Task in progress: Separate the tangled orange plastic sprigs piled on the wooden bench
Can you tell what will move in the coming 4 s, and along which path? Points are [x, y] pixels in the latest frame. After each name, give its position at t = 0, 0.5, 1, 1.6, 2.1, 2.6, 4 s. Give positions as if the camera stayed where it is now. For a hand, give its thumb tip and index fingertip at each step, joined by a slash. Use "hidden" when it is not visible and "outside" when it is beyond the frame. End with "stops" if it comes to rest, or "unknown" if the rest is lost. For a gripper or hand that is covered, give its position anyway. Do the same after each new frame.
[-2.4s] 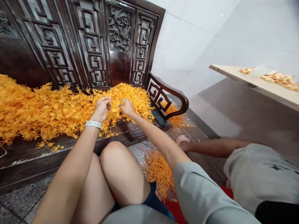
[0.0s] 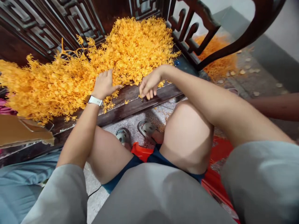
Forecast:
orange plastic sprig: [77, 50] [77, 50] [77, 50] [97, 36] [119, 10] outside [24, 42]
left hand: [124, 86]/[115, 73] [100, 81]/[96, 77] [93, 66]/[92, 64] [111, 79]/[96, 63] [103, 79]/[86, 67] [102, 81]/[91, 72] [76, 66]/[79, 68]
right hand: [141, 93]/[140, 89] [133, 79]/[137, 78] [116, 70]/[118, 62] [106, 27]/[113, 41] outside/[120, 10] outside outside

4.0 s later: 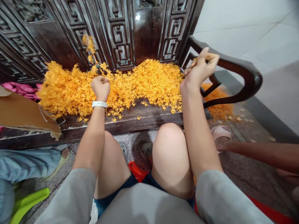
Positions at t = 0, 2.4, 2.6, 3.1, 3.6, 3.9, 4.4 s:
orange plastic sprig: [94, 61] [111, 81] [111, 85] [127, 91] [115, 85] [120, 86] [129, 95]
left hand: [110, 80]/[111, 82] [120, 78]/[118, 76] [122, 75]/[120, 74] [136, 78]/[135, 82] [119, 79]/[119, 80] [120, 81]/[120, 81] [139, 82]/[135, 91]
right hand: [207, 42]/[186, 51] [150, 77]/[154, 84] [155, 66]/[159, 67] [132, 81]/[142, 91] [170, 158]/[166, 145] [156, 69]/[154, 73] [141, 77]/[142, 81]

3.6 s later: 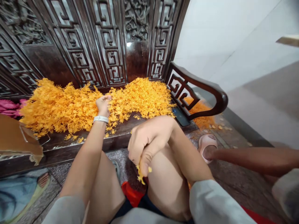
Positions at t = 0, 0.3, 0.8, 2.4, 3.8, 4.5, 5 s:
orange plastic sprig: [108, 101] [113, 103] [121, 112] [105, 102] [117, 98] [111, 96] [110, 94]
left hand: [112, 95]/[112, 96] [113, 96]/[113, 97] [130, 99]/[127, 106] [108, 90]/[105, 95] [121, 94]/[112, 97] [114, 94]/[106, 97] [111, 95]/[103, 93]
right hand: [163, 176]/[159, 161] [145, 88]/[144, 91] [133, 95]/[134, 98] [129, 196]/[138, 180] [131, 103]/[133, 108] [118, 100]/[128, 106] [125, 107]/[131, 112]

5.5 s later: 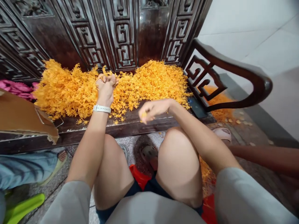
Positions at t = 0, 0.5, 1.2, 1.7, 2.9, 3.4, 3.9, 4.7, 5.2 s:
orange plastic sprig: [109, 77] [121, 81] [123, 83] [131, 85] [140, 85] [125, 82] [128, 84] [124, 84] [132, 89]
left hand: [116, 75]/[106, 80] [127, 79]/[116, 82] [129, 77]/[120, 80] [129, 74]/[127, 79] [143, 86]/[135, 77] [132, 81]/[121, 71] [132, 83]/[124, 76] [129, 82]/[122, 79] [135, 83]/[124, 78]
right hand: [141, 117]/[145, 118] [147, 77]/[149, 85] [139, 85]/[147, 93] [138, 85]/[147, 93] [144, 78]/[149, 84] [154, 92]/[159, 93] [152, 85]/[151, 89] [168, 123]/[159, 136] [137, 92]/[137, 101]

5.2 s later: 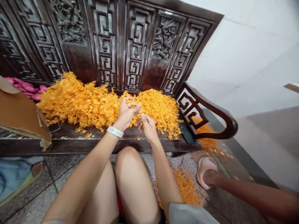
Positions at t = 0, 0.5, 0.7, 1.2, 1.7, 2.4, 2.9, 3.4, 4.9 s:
orange plastic sprig: [137, 109] [136, 103] [144, 109] [154, 134] [143, 118] [151, 118] [152, 119] [133, 94] [125, 102]
left hand: [141, 105]/[132, 99] [144, 106]/[135, 95] [153, 115]/[147, 103] [155, 145]/[152, 149] [152, 112]/[150, 110] [154, 117]/[150, 119] [157, 113]/[154, 118] [136, 103]/[135, 105] [133, 100]/[135, 102]
right hand: [142, 112]/[139, 119] [145, 135]/[136, 146] [161, 119]/[154, 122] [152, 113]/[149, 114] [151, 111]/[151, 113] [155, 114]/[158, 112] [152, 115]/[155, 114] [142, 188]/[142, 194] [151, 113]/[148, 117]

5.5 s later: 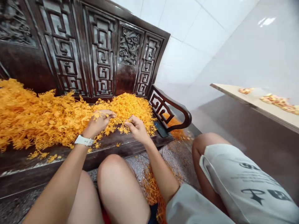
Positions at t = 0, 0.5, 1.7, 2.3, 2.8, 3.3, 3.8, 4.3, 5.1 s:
orange plastic sprig: [112, 118] [96, 113] [105, 114] [108, 117] [123, 129] [132, 140] [128, 119] [122, 133] [125, 130]
left hand: [113, 116]/[118, 118] [105, 110]/[106, 113] [113, 112]/[115, 114] [119, 112]/[121, 114] [130, 140]/[126, 137] [128, 116]/[123, 127] [130, 112]/[124, 121] [129, 111]/[129, 114] [130, 115]/[125, 119]

